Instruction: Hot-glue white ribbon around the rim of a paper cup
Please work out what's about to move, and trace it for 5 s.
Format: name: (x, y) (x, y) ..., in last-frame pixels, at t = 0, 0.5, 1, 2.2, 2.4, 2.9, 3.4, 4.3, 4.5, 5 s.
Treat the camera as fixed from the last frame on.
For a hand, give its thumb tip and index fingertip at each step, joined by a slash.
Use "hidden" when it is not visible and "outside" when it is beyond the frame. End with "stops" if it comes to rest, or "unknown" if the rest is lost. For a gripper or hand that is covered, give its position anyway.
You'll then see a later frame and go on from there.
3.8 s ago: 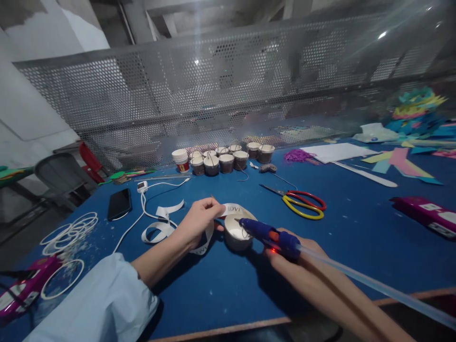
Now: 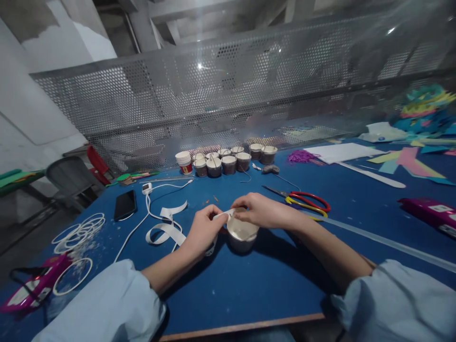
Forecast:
blue hot glue gun: (285, 209) (285, 209) (285, 209) (285, 209) (285, 209) (285, 209) (281, 211) (280, 206) (265, 212) (262, 211)
brown-wrapped paper cup: (242, 233) (243, 236) (241, 239) (241, 233) (241, 232) (241, 232) (241, 232) (245, 232) (242, 223) (244, 225)
white printed ribbon: (212, 245) (212, 247) (212, 247) (208, 245) (211, 236) (211, 240) (222, 221) (213, 230) (217, 222) (204, 238)
left hand: (228, 216)/(223, 221) (230, 216)/(224, 222) (230, 214)/(224, 221) (231, 217)/(228, 214) (225, 215)/(226, 218) (221, 229)/(228, 220) (227, 239)/(232, 220) (218, 241)/(226, 219) (217, 223)/(232, 213) (229, 213)/(236, 215)
right hand: (239, 215)/(232, 218) (239, 217)/(237, 221) (234, 217)/(235, 224) (243, 202)/(239, 210) (246, 196)/(242, 204) (310, 244)/(328, 256) (285, 224)/(288, 224) (292, 258)/(284, 252) (275, 256)/(269, 253) (271, 256)/(264, 249)

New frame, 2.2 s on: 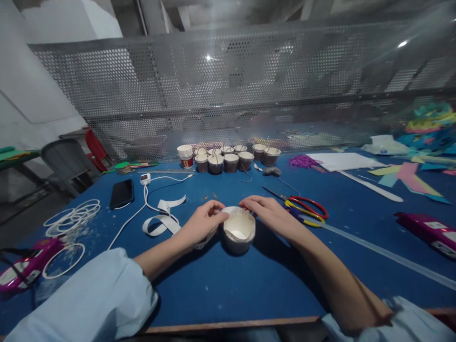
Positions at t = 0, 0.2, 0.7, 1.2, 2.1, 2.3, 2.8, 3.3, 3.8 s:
blue hot glue gun: (291, 211) (291, 211) (291, 211) (283, 214) (289, 209) (270, 213) (268, 212) (270, 217) (261, 216)
brown-wrapped paper cup: (239, 232) (239, 231) (239, 231) (239, 231) (243, 232) (242, 223) (244, 225) stops
white printed ribbon: (204, 241) (208, 233) (208, 236) (220, 219) (211, 227) (217, 219) (202, 234) (211, 231) (210, 232)
left hand: (230, 215)/(227, 212) (225, 212)/(225, 216) (219, 226)/(226, 218) (225, 237)/(231, 218) (215, 238)/(224, 216) (217, 220)/(232, 212) (229, 212)/(236, 213) (235, 206)/(238, 210) (234, 206)/(235, 208)
right hand: (244, 201)/(239, 209) (248, 195)/(242, 203) (307, 248)/(322, 262) (283, 227)/(286, 226) (289, 261)/(280, 255) (272, 258)/(266, 255) (268, 258)/(261, 250) (261, 252)/(258, 256) (258, 247)/(253, 252)

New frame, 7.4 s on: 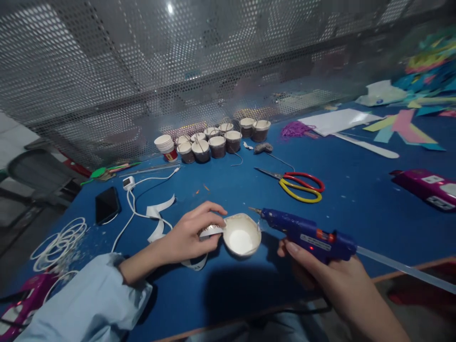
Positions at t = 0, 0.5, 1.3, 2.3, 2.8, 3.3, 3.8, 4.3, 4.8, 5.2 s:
blue hot glue gun: (310, 236) (310, 240) (307, 243) (300, 241) (296, 240) (284, 241) (273, 243) (268, 244) (273, 244) (277, 237)
brown-wrapped paper cup: (242, 236) (240, 235) (244, 234) (244, 236) (240, 233) (243, 229) (247, 230) (251, 228) stops
white printed ribbon: (210, 231) (207, 260) (205, 265) (210, 251) (213, 244) (217, 228) (205, 257) (205, 249) (212, 254) (213, 253)
left hand: (217, 233)/(226, 229) (214, 240)/(224, 234) (225, 241)/(231, 239) (226, 241)/(233, 239) (217, 254)/(220, 217) (231, 244)/(230, 201) (208, 227)/(231, 212) (231, 213)/(236, 211) (238, 207)/(238, 210) (239, 206)/(236, 208)
right hand: (283, 238)/(282, 254) (283, 244)/(282, 260) (291, 250)/(289, 265) unknown

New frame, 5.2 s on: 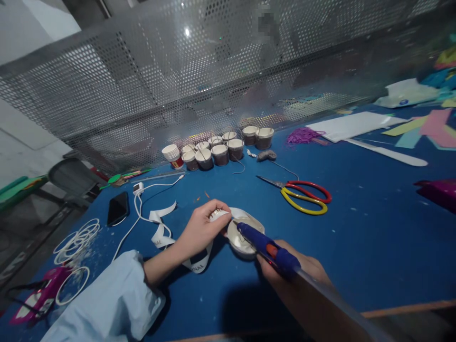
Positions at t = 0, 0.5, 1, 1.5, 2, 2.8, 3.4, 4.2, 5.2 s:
blue hot glue gun: (268, 249) (273, 246) (271, 246) (273, 245) (275, 241) (273, 242) (315, 251) (298, 251) (297, 255)
brown-wrapped paper cup: (244, 237) (245, 238) (245, 237) (247, 238) (246, 238) (246, 239) (253, 241) (247, 241) (243, 240)
white printed ribbon: (202, 260) (203, 261) (204, 262) (204, 263) (204, 263) (204, 264) (220, 233) (209, 276) (211, 275)
left hand: (232, 214)/(229, 216) (232, 214)/(230, 217) (232, 215)/(230, 216) (233, 216)/(231, 218) (231, 217)/(230, 219) (231, 218)/(230, 220) (229, 230)/(233, 229) (227, 232)/(233, 234) (232, 226)/(227, 231)
right hand: (264, 254)/(269, 269) (282, 262)/(254, 262) (270, 257)/(256, 258) (272, 263)/(260, 254) (261, 249)/(264, 270) (256, 252)/(274, 270) (288, 259)/(296, 286) (273, 256)/(269, 248) (278, 254)/(268, 259)

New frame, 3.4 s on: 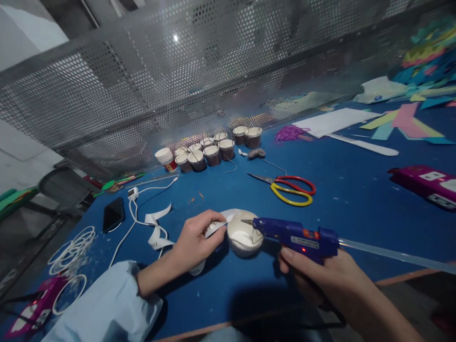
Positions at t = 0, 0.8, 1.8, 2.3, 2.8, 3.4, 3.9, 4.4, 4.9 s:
blue hot glue gun: (298, 237) (285, 240) (284, 243) (291, 246) (288, 227) (272, 222) (275, 229) (278, 221) (282, 225)
brown-wrapped paper cup: (244, 234) (239, 234) (236, 235) (236, 233) (236, 233) (236, 236) (232, 240) (235, 238) (236, 240)
white printed ribbon: (213, 229) (203, 270) (207, 269) (207, 268) (206, 257) (211, 263) (206, 265) (200, 272) (200, 274)
left hand: (222, 226)/(225, 224) (219, 228)/(225, 229) (224, 222)/(221, 227) (230, 218)/(224, 224) (215, 224)/(215, 225) (221, 226)/(218, 234) (219, 222)/(214, 225) (223, 226)/(226, 225) (229, 221)/(230, 226)
right hand: (274, 246)/(284, 271) (263, 246)/(260, 239) (266, 244)/(258, 250) (273, 246)/(266, 250) (267, 233)/(264, 230) (254, 233)/(252, 221) (256, 238)/(253, 227) (256, 231)/(253, 225) (258, 233)/(256, 228)

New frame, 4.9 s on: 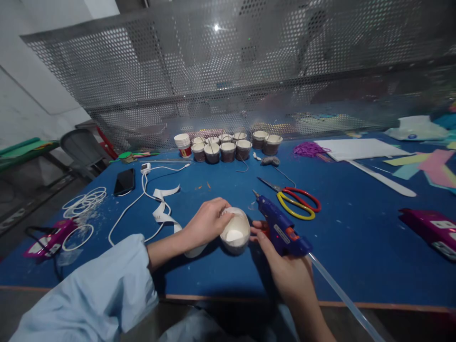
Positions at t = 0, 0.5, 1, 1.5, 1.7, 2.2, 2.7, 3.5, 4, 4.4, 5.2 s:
blue hot glue gun: (282, 228) (293, 231) (304, 237) (288, 254) (279, 255) (264, 250) (257, 245) (255, 242) (257, 240) (254, 242) (260, 247)
brown-wrapped paper cup: (235, 231) (234, 234) (237, 239) (237, 240) (238, 241) (237, 238) (237, 236) (236, 233) (235, 233) (236, 233) (240, 236)
white printed ribbon: (196, 250) (197, 251) (203, 247) (200, 245) (200, 243) (202, 239) (200, 241) (198, 243) (197, 243) (198, 243) (196, 238)
left hand: (232, 213)/(232, 218) (227, 219)/(227, 224) (229, 221)/(229, 215) (218, 231)/(215, 233) (222, 224)/(217, 228) (226, 216)/(217, 220) (228, 211)/(219, 216) (231, 209)/(220, 214) (230, 209)/(220, 215) (231, 209)/(220, 215) (234, 212)/(227, 217)
right hand: (259, 229)/(257, 225) (265, 230)/(264, 227) (274, 234)/(271, 231) (267, 256)/(264, 255) (263, 261)/(266, 268) (260, 257)/(256, 265) (253, 252)/(249, 253) (249, 247)/(250, 252) (248, 246)/(246, 250) (249, 248)/(248, 251) (253, 252)/(255, 262)

